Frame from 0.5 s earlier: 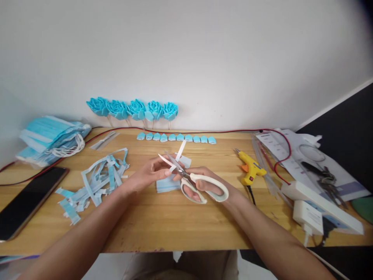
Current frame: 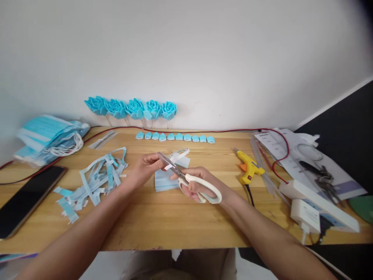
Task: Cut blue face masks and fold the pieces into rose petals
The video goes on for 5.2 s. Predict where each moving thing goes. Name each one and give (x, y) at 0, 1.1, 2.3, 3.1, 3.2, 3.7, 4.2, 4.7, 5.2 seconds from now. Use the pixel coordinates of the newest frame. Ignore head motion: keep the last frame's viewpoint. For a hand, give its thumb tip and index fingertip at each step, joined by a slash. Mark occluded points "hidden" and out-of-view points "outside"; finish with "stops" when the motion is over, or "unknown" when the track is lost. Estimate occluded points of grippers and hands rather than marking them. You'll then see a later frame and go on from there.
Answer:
thin roll of white tape: (180, 156) (166, 146) (176, 150) (168, 147) (166, 145) (166, 146) (172, 148) (172, 149) (175, 146)
left hand: (168, 161)/(169, 167) (157, 149)/(166, 157) (168, 163)/(173, 166) (161, 151)/(165, 162) (159, 149)/(164, 161) (156, 147)/(165, 161) (164, 159)/(167, 170) (164, 162)/(164, 173) (166, 160)/(172, 165)
right hand: (189, 186)/(170, 180) (193, 180)/(171, 179) (195, 176)/(174, 176) (187, 203)/(168, 189) (197, 192)/(172, 183) (197, 182)/(174, 182) (198, 178)/(174, 182) (198, 178)/(175, 183) (196, 175)/(175, 182)

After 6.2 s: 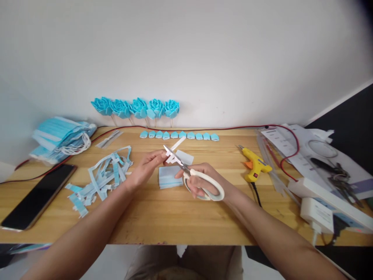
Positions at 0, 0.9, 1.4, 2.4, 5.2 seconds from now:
white-handled scissors: (193, 175) (192, 177) (193, 178) (197, 177) (220, 188)
thin roll of white tape: (177, 145) (171, 146) (172, 148) (173, 144) (218, 160)
left hand: (168, 153)/(168, 165) (160, 146)/(158, 164) (162, 149)/(162, 165) (163, 153)/(165, 164) unknown
right hand: (189, 179)/(177, 180) (198, 179)/(175, 183) (199, 177)/(175, 183) (197, 170)/(179, 182) (229, 154)/(222, 153)

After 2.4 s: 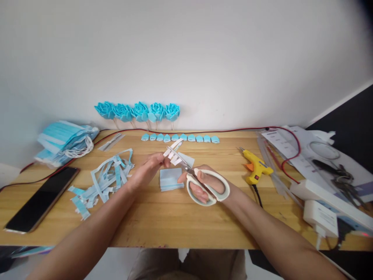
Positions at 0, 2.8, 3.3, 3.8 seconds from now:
white-handled scissors: (198, 179) (222, 191) (224, 193) (216, 192)
thin roll of white tape: (174, 147) (218, 163) (219, 162) (224, 158)
right hand: (198, 172)/(180, 184) (229, 156)/(223, 155) (222, 173)/(218, 172) (228, 167)/(224, 167)

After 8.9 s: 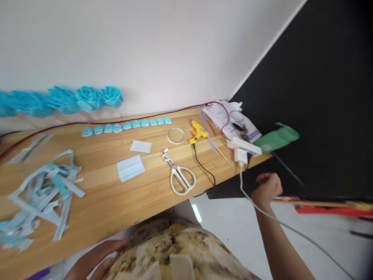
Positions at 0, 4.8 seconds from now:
right hand: (266, 173)/(248, 171) (183, 122)/(178, 117)

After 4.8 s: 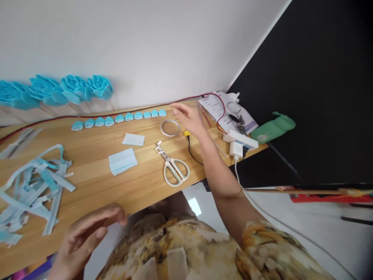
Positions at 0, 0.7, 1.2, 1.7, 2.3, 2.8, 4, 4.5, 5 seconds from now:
yellow hot glue gun: (188, 133) (190, 122) (183, 115) stops
folded whitish mask piece: (133, 139) (133, 139) (133, 139) (133, 139) (133, 139) (132, 139) (124, 140) (119, 137) (124, 140)
right hand: (175, 112)/(169, 107) (187, 128)/(190, 120) (184, 116)/(186, 108) (182, 113)/(181, 109) (165, 117)/(162, 118) (141, 144)/(140, 143) (139, 142)/(134, 146) (140, 134)/(130, 129) (137, 141)/(133, 143)

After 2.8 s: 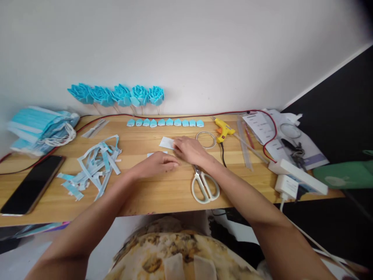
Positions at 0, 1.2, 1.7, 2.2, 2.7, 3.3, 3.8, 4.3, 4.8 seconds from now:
folded whitish mask piece: (168, 143) (164, 143) (160, 140) (164, 144) (162, 144) (164, 145) (166, 143) (168, 145) (169, 141)
left hand: (179, 166)/(178, 173) (163, 144)/(165, 141) (159, 139)/(161, 139) (165, 146)/(167, 144) (166, 147)/(165, 143) (167, 148)/(166, 147) (170, 150)/(166, 136) (165, 150)/(166, 136) (169, 148)/(170, 146)
right hand: (176, 150)/(175, 149) (176, 148)/(171, 151) (180, 142)/(173, 136) (175, 147)/(172, 148) (173, 148)/(175, 148) (174, 146)/(176, 146) (175, 144)/(177, 144) (173, 150)/(172, 129) (173, 149)/(170, 133)

